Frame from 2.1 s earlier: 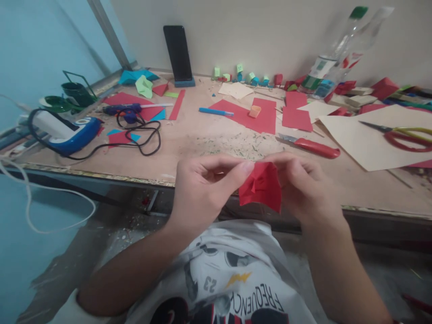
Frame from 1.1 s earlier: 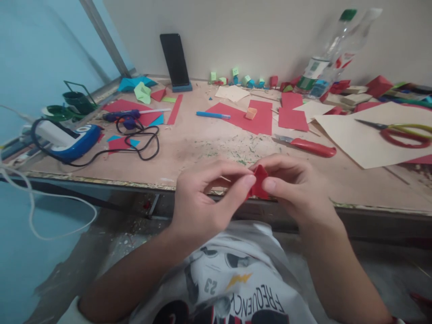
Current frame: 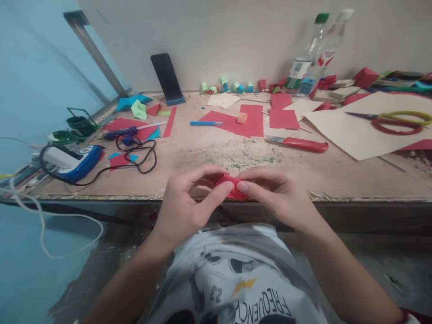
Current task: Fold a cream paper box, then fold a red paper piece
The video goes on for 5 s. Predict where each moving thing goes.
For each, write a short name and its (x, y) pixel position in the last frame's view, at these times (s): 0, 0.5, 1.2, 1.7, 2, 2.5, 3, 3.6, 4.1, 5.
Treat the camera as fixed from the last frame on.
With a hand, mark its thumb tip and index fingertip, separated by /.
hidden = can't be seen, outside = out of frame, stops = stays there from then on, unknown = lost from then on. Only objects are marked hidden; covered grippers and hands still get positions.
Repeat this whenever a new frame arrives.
red folded origami paper: (234, 187) (231, 190) (234, 195) (229, 190) (229, 190) (235, 173) (239, 170) (228, 165) (225, 176) (223, 184)
left hand: (231, 182)/(231, 179) (226, 177)/(226, 186) (234, 180)/(233, 192) (227, 174)/(226, 186) (226, 175)/(227, 185) (224, 171)/(231, 165) (225, 152)/(225, 165) (211, 146)/(218, 154) (218, 166)/(218, 175) (221, 174)/(222, 182)
right hand: (235, 185)/(232, 186) (237, 181)/(235, 191) (235, 183)/(234, 194) (235, 183)/(234, 194) (234, 182)/(233, 193) (239, 172)/(236, 178) (252, 166)/(250, 177) (230, 156)/(236, 177) (226, 166)/(237, 185) (223, 175)/(224, 190)

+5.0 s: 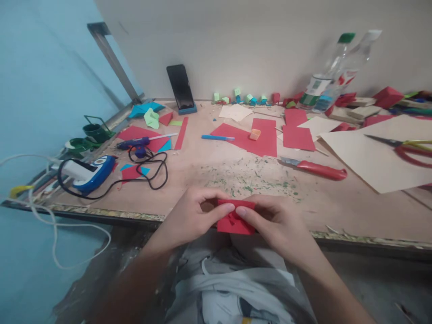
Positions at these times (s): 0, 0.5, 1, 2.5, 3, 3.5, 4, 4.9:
red folded origami paper: (236, 217) (235, 212) (236, 211) (236, 209) (234, 205) (234, 205) (235, 206) (237, 202)
left hand: (234, 206)/(234, 212) (232, 204)/(233, 208) (233, 208)/(236, 214) (233, 206)/(236, 212) (234, 201)/(238, 203) (234, 209)/(237, 214) (229, 197)/(227, 205) (229, 196)/(223, 195)
right hand: (236, 208)/(237, 223) (237, 205)/(245, 226) (236, 204)/(245, 223) (236, 202)/(246, 223) (239, 200)/(250, 223) (238, 200)/(253, 224) (240, 199)/(243, 217) (240, 198)/(233, 203)

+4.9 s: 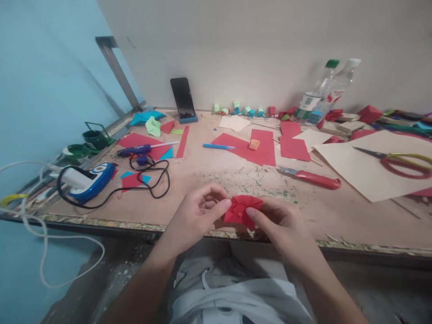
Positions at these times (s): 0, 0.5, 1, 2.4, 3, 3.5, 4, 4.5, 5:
left hand: (235, 205)/(228, 203) (234, 206)/(235, 203) (234, 211)/(236, 208) (237, 208)/(237, 206) (222, 200)/(216, 203) (218, 195)/(215, 192) (218, 192)/(216, 192) (226, 199)/(222, 205) (234, 207)/(225, 209)
right hand: (245, 207)/(237, 211) (243, 212)/(239, 218) (246, 209)/(239, 212) (246, 208)/(239, 198) (246, 208)/(242, 200) (245, 209)/(242, 203) (244, 210)/(239, 203) stops

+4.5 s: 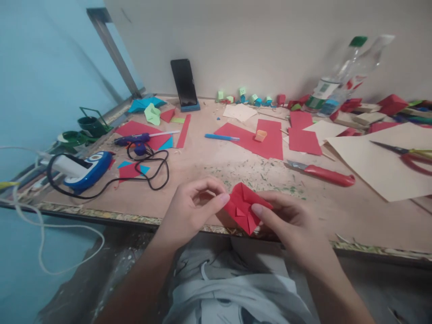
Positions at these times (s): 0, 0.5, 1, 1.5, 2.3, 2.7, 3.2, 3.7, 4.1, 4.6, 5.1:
red folded origami paper: (244, 207) (246, 209) (244, 219) (245, 220) (241, 216) (239, 209) (243, 215) (245, 212) (248, 206) stops
left hand: (229, 194)/(225, 201) (237, 204)/(228, 205) (240, 210)/(233, 207) (244, 214)/(239, 218) (242, 214)/(239, 213) (238, 202)/(232, 203) (242, 209)/(236, 213) (235, 202)/(228, 201) (234, 204)/(234, 206) (234, 202)/(233, 207) (239, 199)/(235, 192)
right hand: (250, 204)/(242, 198) (251, 203)/(240, 199) (249, 210)/(239, 213) (244, 212)/(239, 220) (245, 210)/(243, 228) (239, 215)/(238, 224) (246, 209)/(249, 224) (248, 206)/(250, 221) (252, 201)/(263, 226) (250, 204)/(248, 218) (255, 199)/(253, 215)

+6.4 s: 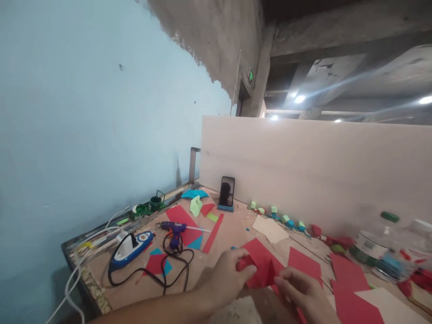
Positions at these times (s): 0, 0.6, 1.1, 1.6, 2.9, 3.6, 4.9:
red folded origami paper: (261, 271) (265, 299) (268, 312) (268, 317) (270, 318) outside (265, 320)
left hand: (256, 269)/(259, 268) (259, 292)/(262, 286) (263, 297)/(266, 300) (264, 309)/(266, 305) (266, 305)/(265, 301) (269, 317)/(266, 306) (265, 304)/(257, 309)
right hand: (271, 272)/(280, 287) (272, 289)/(273, 299) (274, 301)/(269, 310) (271, 308)/(266, 316) (274, 315)/(269, 314) (271, 320)/(262, 307) (270, 318)/outside

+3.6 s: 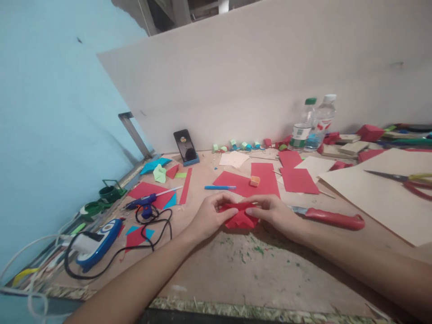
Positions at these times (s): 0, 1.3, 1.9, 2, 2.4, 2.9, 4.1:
red folded origami paper: (240, 217) (239, 214) (239, 215) (239, 215) (239, 214) (237, 208) (237, 212)
left hand: (241, 210)/(237, 206) (236, 205)/(233, 211) (236, 206)/(232, 213) (238, 209)/(234, 216) (235, 205)/(231, 212) (228, 197)/(226, 204) (233, 202)/(230, 210)
right hand: (242, 211)/(236, 208) (242, 211)/(244, 218) (242, 212)/(246, 220) (242, 212)/(248, 222) (241, 210)/(249, 220) (241, 203)/(245, 214) (240, 207)/(243, 217)

